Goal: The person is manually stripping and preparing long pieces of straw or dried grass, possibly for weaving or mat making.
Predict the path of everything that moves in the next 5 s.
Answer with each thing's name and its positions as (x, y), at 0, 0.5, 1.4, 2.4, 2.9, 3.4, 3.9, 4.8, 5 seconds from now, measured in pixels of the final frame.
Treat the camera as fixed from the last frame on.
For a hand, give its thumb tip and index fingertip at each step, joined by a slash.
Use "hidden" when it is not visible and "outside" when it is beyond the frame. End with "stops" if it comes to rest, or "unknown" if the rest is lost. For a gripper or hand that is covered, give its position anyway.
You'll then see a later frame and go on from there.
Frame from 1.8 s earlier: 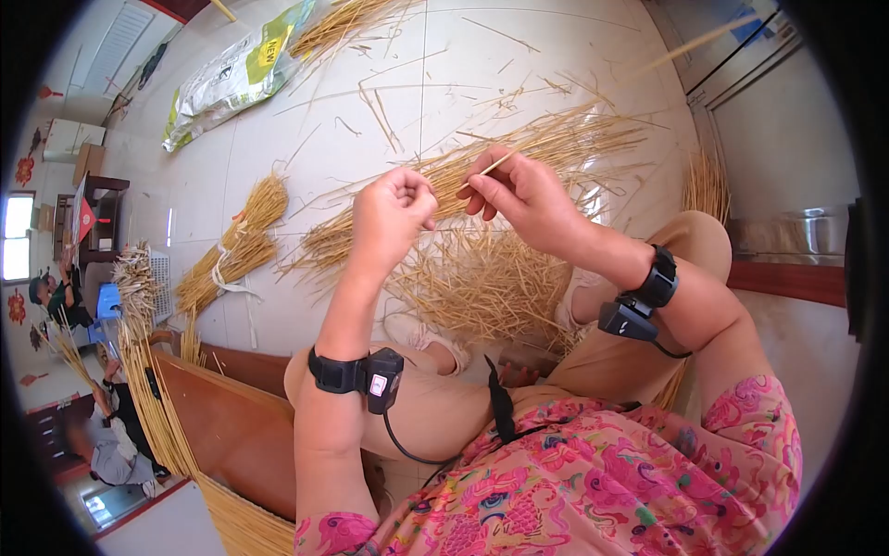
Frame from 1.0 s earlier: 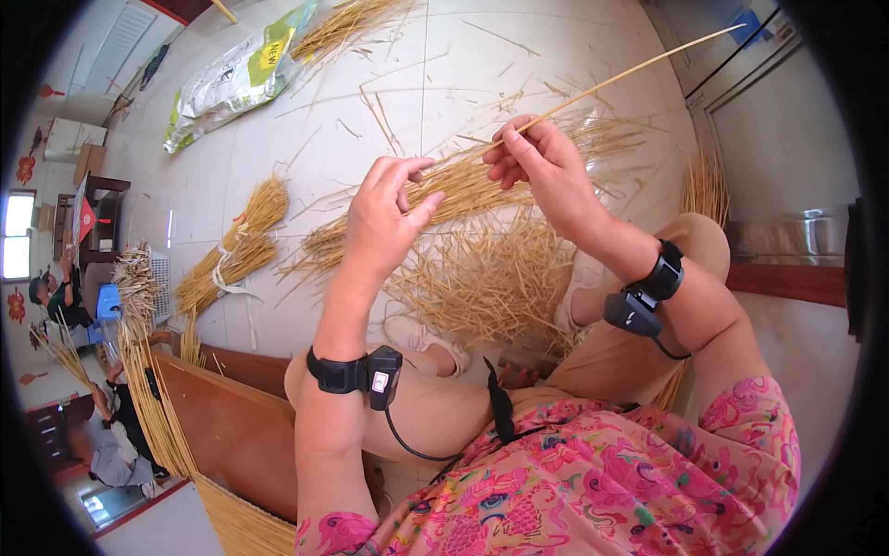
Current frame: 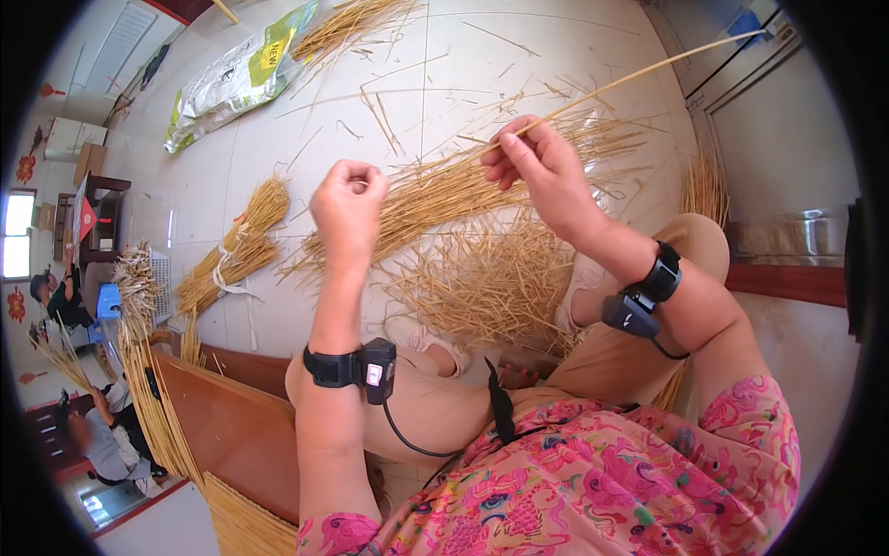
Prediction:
long straw stalk: (539, 121) (506, 95) (674, 58) hidden hidden hidden hidden hidden hidden
long straw stalk: hidden hidden hidden hidden hidden hidden hidden (564, 69) (553, 84)
left hand: (383, 175)/(372, 173) (330, 149)/(332, 134) (363, 162)/(337, 143) (404, 182)/(376, 150) (378, 169)/(348, 142) (347, 189)/(323, 159) (349, 190)/(328, 159) (428, 185)/(432, 178) (448, 185)/(452, 178)
right hand: (505, 137)/(495, 143) (526, 97)/(510, 90) (706, 21)/(691, 5) (672, 413)/(675, 409) (600, 154)/(588, 153) (512, 200)/(515, 206) (514, 178)/(512, 182) (559, 60)/(551, 69) (498, 127)/(495, 142)

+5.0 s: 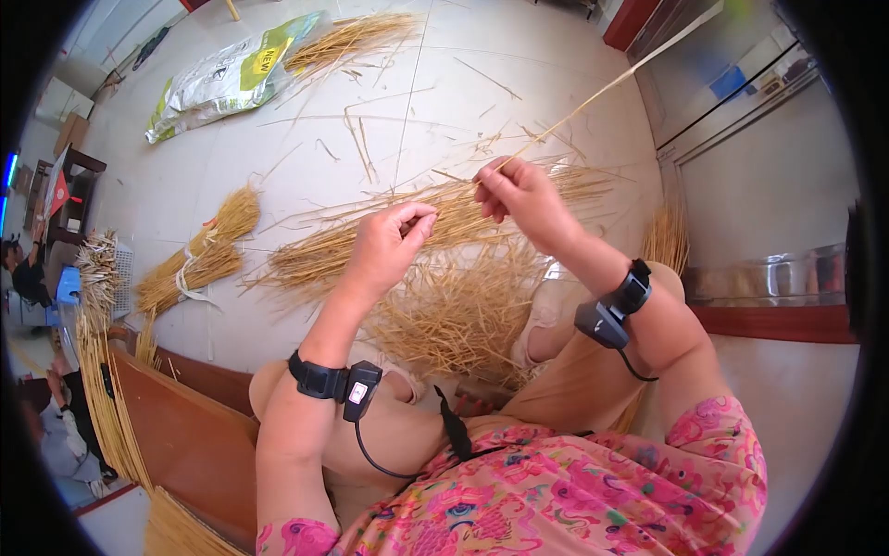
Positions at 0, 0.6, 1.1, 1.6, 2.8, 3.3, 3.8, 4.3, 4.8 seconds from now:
long straw stalk: (539, 138) (538, 154) (529, 150) (574, 128) (538, 126) (553, 118) (591, 103) (542, 123) (506, 146)
left hand: (430, 221)/(433, 215) (422, 196)/(419, 198) (353, 183)/(352, 192) (284, 176)/(286, 180) (406, 212)/(406, 211) (371, 209)/(370, 211) (408, 251)/(410, 239) (399, 230)/(398, 224) (389, 217)/(389, 203)
right hand: (482, 172)/(478, 186) (463, 183)/(461, 195) (499, 155)/(490, 169) (539, 125)/(528, 136) (522, 131)/(510, 143) (548, 116)/(532, 128) (572, 102)/(554, 105) (444, 192)/(435, 189) (478, 154)/(465, 167)

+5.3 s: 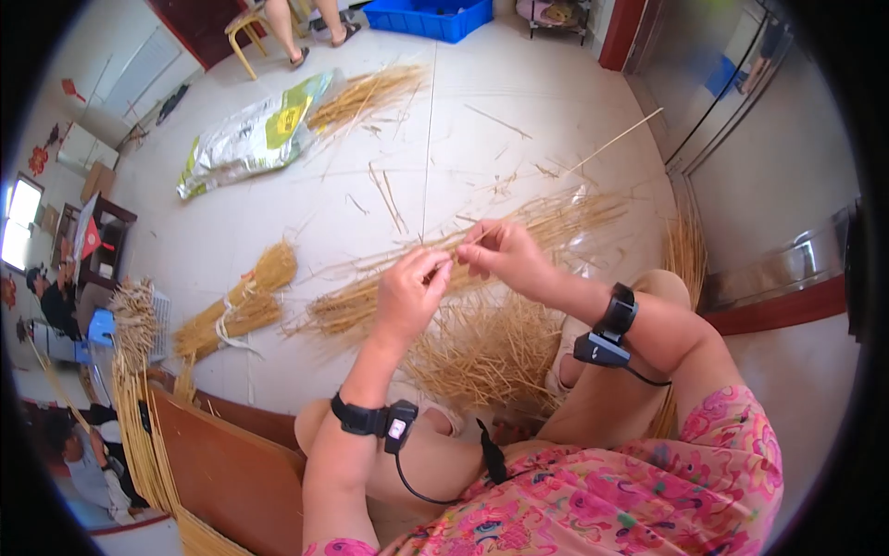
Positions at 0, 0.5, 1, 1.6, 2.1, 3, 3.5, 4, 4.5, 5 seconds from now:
long straw stalk: (535, 192) (549, 185) (537, 192) (537, 180) (547, 171) (529, 163) (565, 142) (726, 259) hidden hidden
left hand: (446, 267)/(445, 260) (446, 262)/(443, 260) (426, 254)/(424, 258) (336, 237)/(337, 242) (321, 239)/(322, 243) (455, 280)/(452, 269) (448, 277)/(443, 280) (448, 307)/(442, 291) (441, 318)/(436, 305) (433, 323)/(428, 313)
right hand: (462, 248)/(464, 252) (465, 246)/(467, 253) (473, 239)/(471, 250) (509, 186)/(507, 196) (540, 164)/(534, 173) (473, 243)/(476, 248) (551, 145)/(536, 161) (727, 281)/(727, 281) (691, 388)/(693, 391) (650, 225)/(636, 212)

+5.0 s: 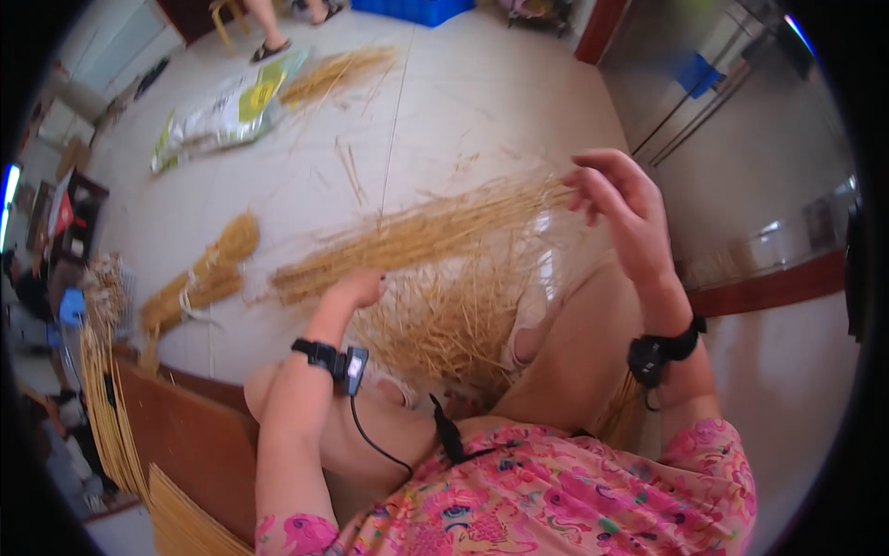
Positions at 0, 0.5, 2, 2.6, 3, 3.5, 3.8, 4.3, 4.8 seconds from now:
long straw stalk: hidden hidden (442, 188) (484, 137) (476, 139) (473, 158) (480, 156) (500, 133) (489, 139)
left hand: (384, 287)/(381, 278) (364, 304)/(362, 293) (312, 233)/(313, 230) (374, 229)/(371, 207) (378, 228)/(378, 225) (354, 207)/(358, 212) (297, 203)/(304, 203) (387, 270)/(390, 251) (379, 223)/(377, 220)
right hand: (587, 172)/(575, 162) (454, 202)/(457, 196) (453, 209)/(456, 202) (491, 124)/(480, 136) (461, 140)/(457, 150) (440, 172)/(439, 184) (467, 151)/(463, 165) (502, 121)/(494, 133) (444, 165)/(442, 170)

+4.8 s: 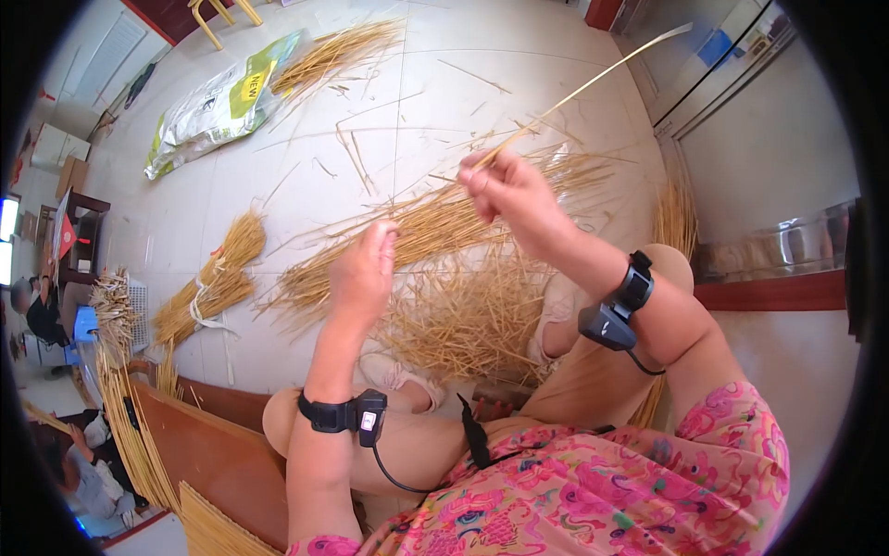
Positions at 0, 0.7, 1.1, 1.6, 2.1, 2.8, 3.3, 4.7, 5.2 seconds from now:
long straw stalk: (521, 132) (501, 170) (495, 177) (515, 149) (532, 150) (515, 131) (510, 126) (473, 134) (504, 121)
left hand: (393, 238)/(391, 233) (405, 234)/(408, 222) (353, 216)/(358, 214) (410, 293)/(418, 280) (401, 240)/(400, 235) (390, 233)/(394, 227) (394, 242)/(393, 246) (396, 231)/(402, 237) (378, 223)/(383, 217)
right hand: (469, 167)/(465, 171) (452, 199)/(436, 211) (468, 184)/(455, 199) (504, 146)/(488, 157) (450, 197)/(436, 202) (484, 151)/(470, 154) (508, 130)/(505, 146) (454, 275)/(451, 260) (489, 134)/(479, 137)

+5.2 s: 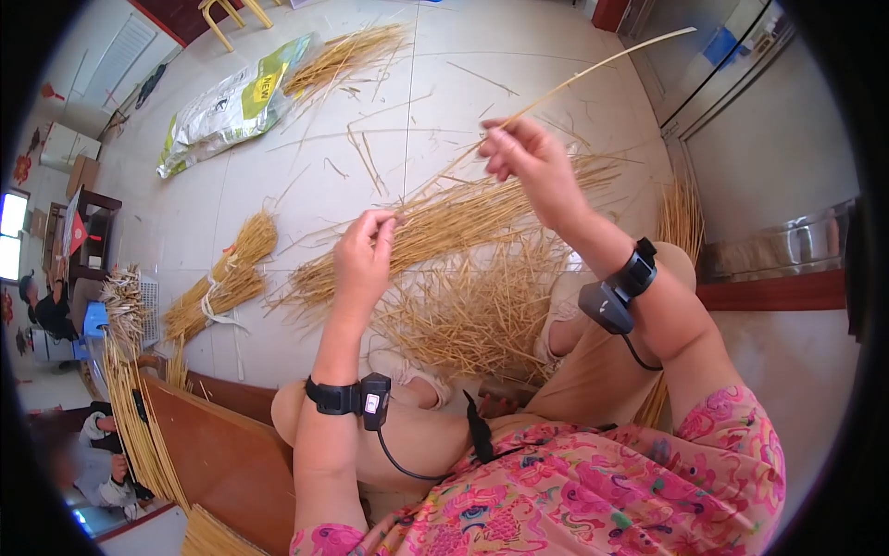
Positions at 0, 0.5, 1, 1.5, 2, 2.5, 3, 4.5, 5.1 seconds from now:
long straw stalk: (507, 122) (275, 171) (307, 146) (303, 142) (242, 206) (282, 180) (300, 155) (258, 207) (275, 192)
left hand: (387, 220)/(392, 214) (295, 188)/(306, 182) (345, 194)/(356, 190) (349, 193)/(361, 190) (246, 208)/(251, 200) (299, 197)/(307, 189) (335, 198)/(346, 192) (261, 210)/(267, 200) (291, 201)/(297, 196)
right hand: (492, 134)/(483, 137) (422, 300)/(419, 296) (410, 279)/(416, 280) (408, 239)/(414, 245) (430, 243)/(433, 248) (404, 273)/(404, 274) (405, 262)/(408, 261) (424, 292)/(425, 296) (424, 309)/(428, 307)

